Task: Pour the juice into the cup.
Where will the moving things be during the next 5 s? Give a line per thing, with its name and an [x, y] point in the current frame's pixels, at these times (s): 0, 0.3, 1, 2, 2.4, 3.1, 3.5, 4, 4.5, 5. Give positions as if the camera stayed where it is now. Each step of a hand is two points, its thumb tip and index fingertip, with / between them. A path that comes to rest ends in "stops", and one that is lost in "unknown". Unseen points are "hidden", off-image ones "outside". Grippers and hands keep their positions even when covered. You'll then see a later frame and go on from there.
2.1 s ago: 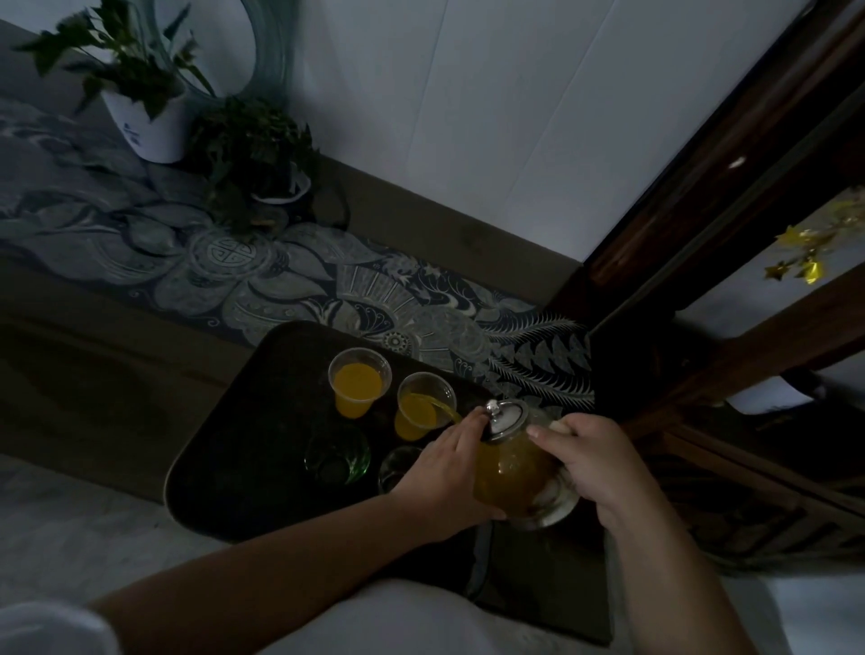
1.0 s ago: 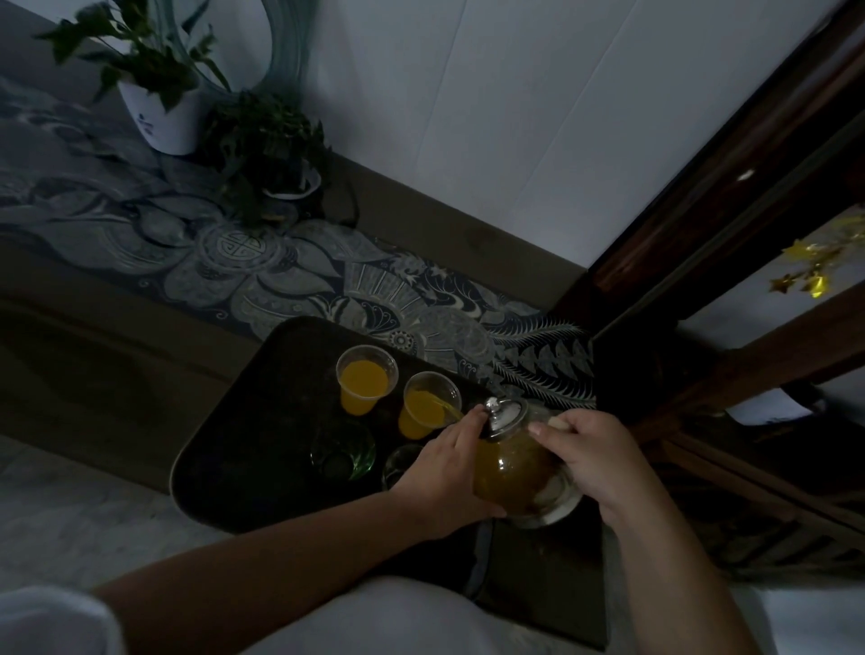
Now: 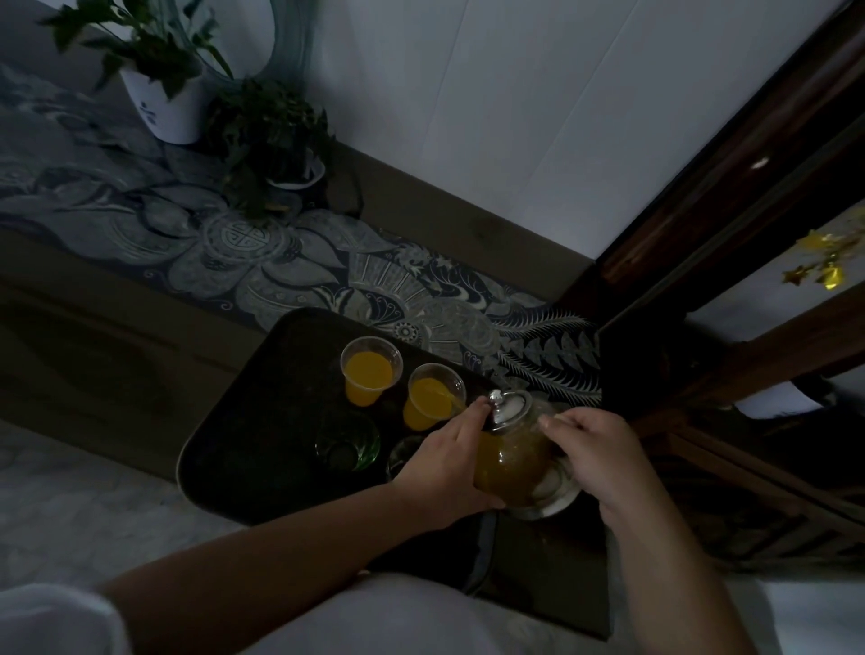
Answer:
glass teapot with metal lid: [522, 456] [518, 460] [540, 475] [532, 536] [531, 564] [521, 559] [523, 563] [527, 570] [524, 568] [519, 556]
left hand: [507, 499]/[487, 391] [501, 500]/[491, 394] [539, 519]/[522, 415] [534, 588]/[495, 469] [528, 611]/[495, 484] [517, 608]/[474, 484] [518, 607]/[470, 485] [521, 611]/[470, 486] [518, 610]/[468, 487] [514, 603]/[461, 480]
right hand: [540, 416]/[541, 441] [541, 421]/[536, 444] [572, 458]/[574, 477] [555, 516]/[582, 547] [552, 535]/[571, 565] [532, 527]/[549, 553] [529, 526]/[546, 551] [531, 526]/[550, 560] [530, 522]/[538, 543] [521, 514]/[522, 514]

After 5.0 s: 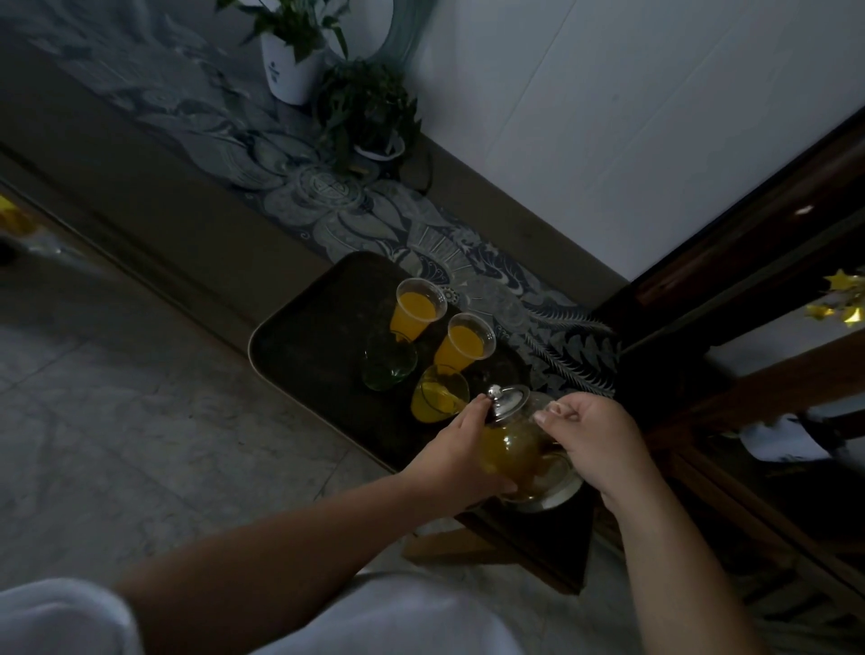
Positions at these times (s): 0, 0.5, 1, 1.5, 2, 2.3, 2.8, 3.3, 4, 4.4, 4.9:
glass teapot with metal lid: [526, 450] [521, 450] [520, 459] [519, 468] [540, 454] [500, 436] [439, 414] [423, 398] [417, 393] [419, 390] [421, 384]
left hand: [513, 486]/[487, 389] [508, 488]/[482, 390] [503, 493]/[487, 393] [499, 502]/[497, 402] [531, 481]/[516, 382] [488, 424]/[486, 362] [426, 376]/[440, 352] [414, 361]/[428, 345] [406, 355]/[418, 342] stops
right hand: [535, 412]/[535, 415] [530, 410]/[529, 409] [537, 425]/[535, 436] [539, 451]/[548, 481] [565, 442]/[583, 478] [532, 424]/[551, 456] [474, 396]/[479, 426] [455, 369]/[452, 392] [448, 354]/[438, 375] [445, 344]/[434, 364] [435, 326]/[429, 343]

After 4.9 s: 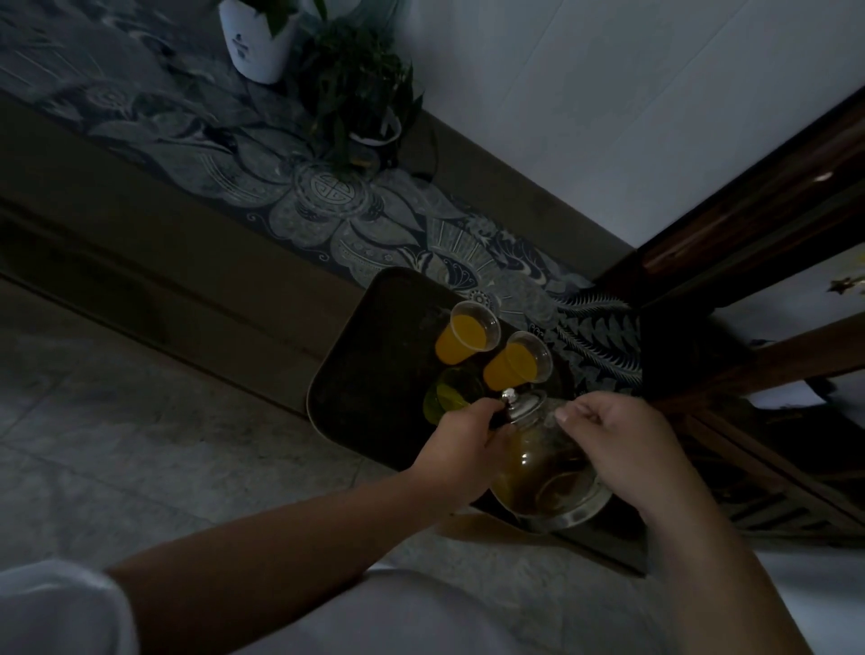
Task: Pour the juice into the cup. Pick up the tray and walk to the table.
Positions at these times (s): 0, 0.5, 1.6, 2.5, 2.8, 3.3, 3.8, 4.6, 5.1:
glass teapot with metal lid: [545, 465] [551, 457] [545, 463] [536, 482] [532, 486] [503, 457] [354, 343] [278, 275] [279, 275]
left hand: [511, 421]/[510, 402] [511, 415]/[509, 392] [511, 426]/[513, 404] [521, 442]/[524, 412] [537, 455]/[536, 418] [544, 454]/[513, 374] [382, 352]/[384, 253] [267, 271]/[321, 232] [262, 273]/[315, 232]
right hand: [557, 406]/[552, 425] [560, 399]/[553, 416] [555, 412]/[559, 424] [568, 454]/[563, 471] [570, 476]/[575, 511] [589, 475]/[588, 510] [398, 365]/[395, 396] [235, 289]/[230, 304] [235, 301]/[247, 316]

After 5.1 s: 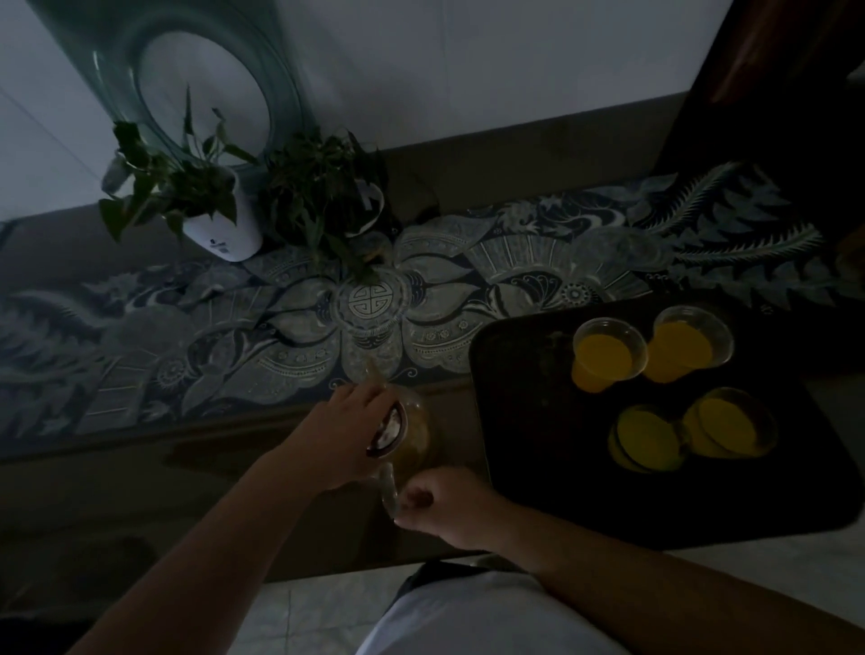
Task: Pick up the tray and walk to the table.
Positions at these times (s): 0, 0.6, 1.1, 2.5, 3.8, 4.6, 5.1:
black serving tray: [655, 425] [655, 425] [650, 421] [672, 433] outside hidden hidden
left hand: [387, 461]/[398, 384] [546, 423]/[505, 376] [523, 414]/[475, 382] [514, 402]/[498, 423] outside unknown
right hand: [389, 517]/[407, 520] [686, 396]/[675, 362] [726, 368]/[750, 338] [811, 380]/[829, 386] outside unknown

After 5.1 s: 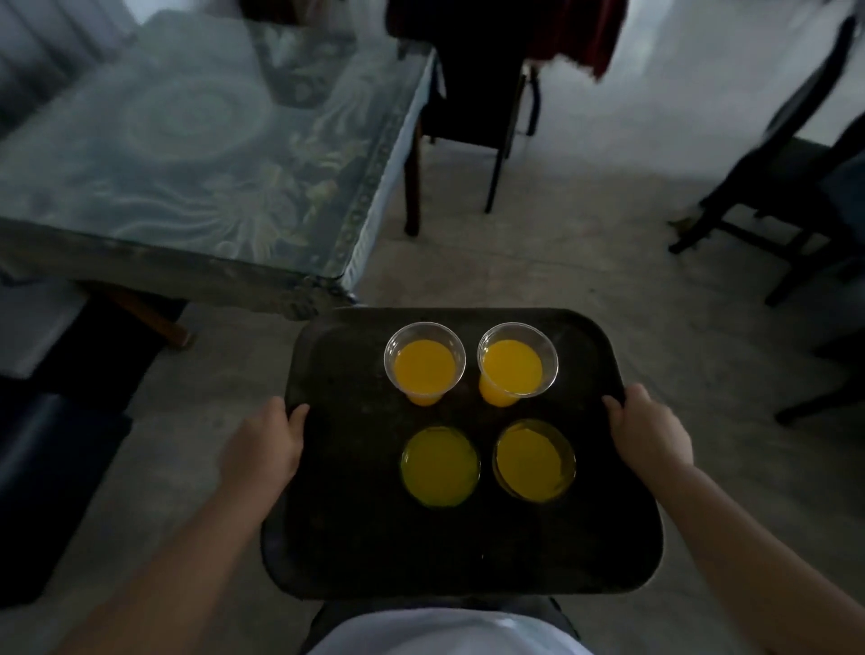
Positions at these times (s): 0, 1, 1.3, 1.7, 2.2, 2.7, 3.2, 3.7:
black serving tray: [462, 448] [514, 222] [493, 173] [451, 134] [381, 110] [332, 114] [320, 119] [318, 94]
left hand: [301, 404]/[282, 424] [403, 182]/[390, 197] [390, 145]/[378, 158] [349, 129]/[340, 148] [297, 145]/[299, 164] [274, 162]/[274, 180] [262, 165]/[272, 183] [273, 112]/[231, 121]
right hand: [608, 394]/[621, 410] [625, 200]/[633, 212] [591, 146]/[599, 158] [525, 92]/[535, 100] [411, 60]/[420, 67] [336, 64]/[344, 69] [326, 71]/[336, 76] [323, 52]/[318, 43]

